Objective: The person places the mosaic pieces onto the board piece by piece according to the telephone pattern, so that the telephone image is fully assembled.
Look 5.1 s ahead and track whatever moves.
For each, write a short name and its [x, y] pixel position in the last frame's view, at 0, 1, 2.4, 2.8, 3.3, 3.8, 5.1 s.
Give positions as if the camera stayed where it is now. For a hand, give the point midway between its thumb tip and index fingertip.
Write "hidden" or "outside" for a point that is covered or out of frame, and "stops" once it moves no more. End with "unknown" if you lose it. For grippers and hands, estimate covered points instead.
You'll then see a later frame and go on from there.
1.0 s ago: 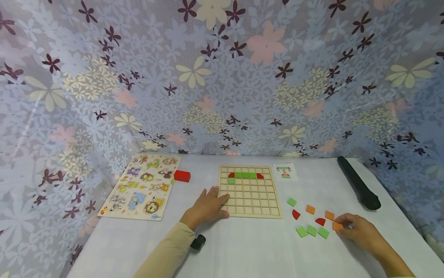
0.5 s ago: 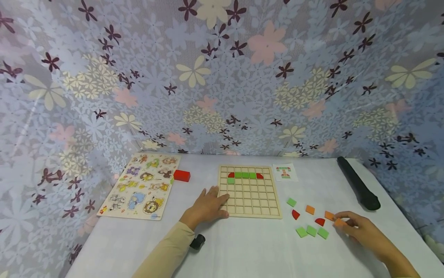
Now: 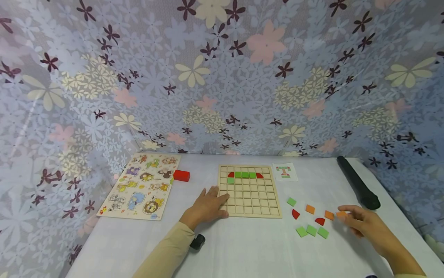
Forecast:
orange square tile: [341, 215] [284, 176] [246, 180] stops
right hand: [340, 211] [287, 175] [251, 180] [252, 182] [280, 179] [329, 186] [333, 215]

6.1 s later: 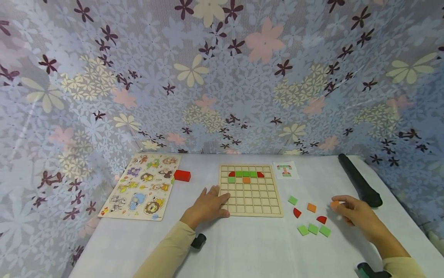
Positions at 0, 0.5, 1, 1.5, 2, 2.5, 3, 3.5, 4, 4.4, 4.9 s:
orange square tile: [334, 205] [326, 191] [300, 179] [274, 180] [255, 181] [247, 185] stops
right hand: [335, 201] [327, 188] [302, 178] [277, 178] [260, 180] [253, 185] [253, 186] [254, 184] [298, 178] [320, 195] [317, 203]

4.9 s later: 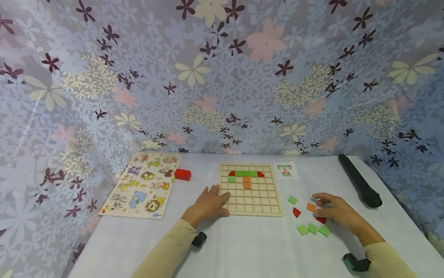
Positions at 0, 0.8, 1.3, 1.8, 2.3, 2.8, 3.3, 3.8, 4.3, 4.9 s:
orange square tile: [312, 208] [312, 207] [317, 198] [311, 178] [282, 170] [256, 180] [248, 191] stops
right hand: [316, 203] [317, 207] [315, 195] [311, 176] [286, 169] [262, 180] [254, 191] [258, 186] [308, 183] [321, 207]

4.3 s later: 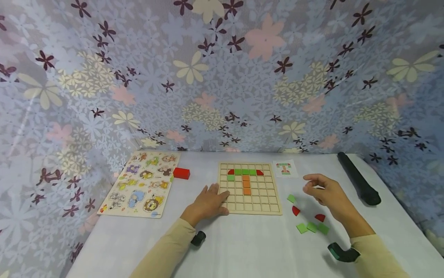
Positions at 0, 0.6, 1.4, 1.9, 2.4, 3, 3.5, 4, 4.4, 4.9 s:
red quarter-circle tile: [320, 218] [320, 218] [321, 215] [321, 200] [299, 184] [276, 181] [258, 178] [242, 183] [239, 190] [239, 194]
right hand: [307, 181] [320, 205] [324, 213] [322, 195] [302, 182] [280, 177] [264, 176] [247, 182] [245, 190] [247, 189]

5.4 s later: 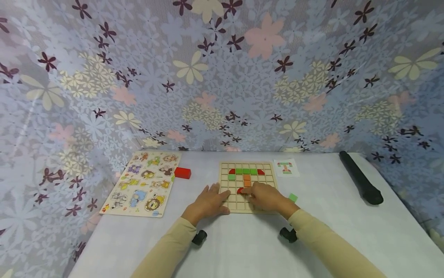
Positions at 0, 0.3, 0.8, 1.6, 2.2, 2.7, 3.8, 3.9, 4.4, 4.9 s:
red quarter-circle tile: [297, 210] [297, 210] [297, 210] [297, 210] [298, 209] [305, 195] [279, 176] [274, 177] [257, 188] [255, 191]
right hand: [248, 195] [259, 188] [306, 191] [300, 208] [301, 210] [302, 195] [282, 177] [277, 178] [262, 189] [263, 186]

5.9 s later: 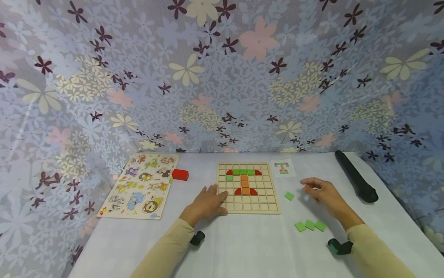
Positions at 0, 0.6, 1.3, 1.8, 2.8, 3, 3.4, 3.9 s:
green square tile: [289, 196] [289, 196] [290, 195] [284, 176] [238, 196] stops
right hand: [306, 183] [290, 194] [291, 195] [287, 175] [244, 195] [244, 198] [256, 193] [308, 193]

